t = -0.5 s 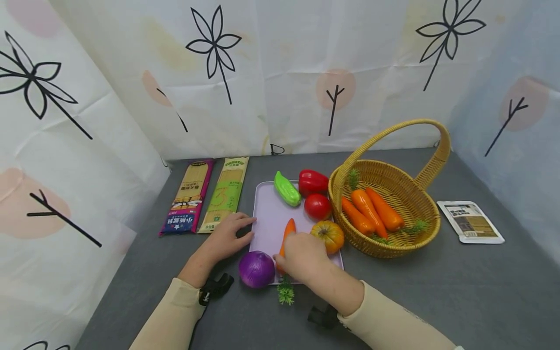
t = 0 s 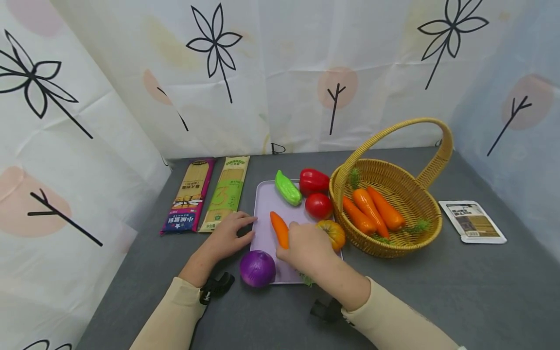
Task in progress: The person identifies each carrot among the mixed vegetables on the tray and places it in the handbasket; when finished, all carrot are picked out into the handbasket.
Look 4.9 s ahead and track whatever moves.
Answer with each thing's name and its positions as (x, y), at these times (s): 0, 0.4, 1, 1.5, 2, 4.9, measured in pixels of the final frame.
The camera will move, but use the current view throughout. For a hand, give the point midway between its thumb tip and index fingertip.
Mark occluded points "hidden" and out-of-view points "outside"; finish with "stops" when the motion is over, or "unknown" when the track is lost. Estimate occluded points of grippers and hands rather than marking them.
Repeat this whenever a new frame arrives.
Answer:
orange carrot with green top: (283, 234) (281, 211) (309, 192) (358, 176) (427, 168) (393, 197)
right hand: (285, 247) (289, 222) (322, 199) (372, 182) (443, 177) (404, 182)

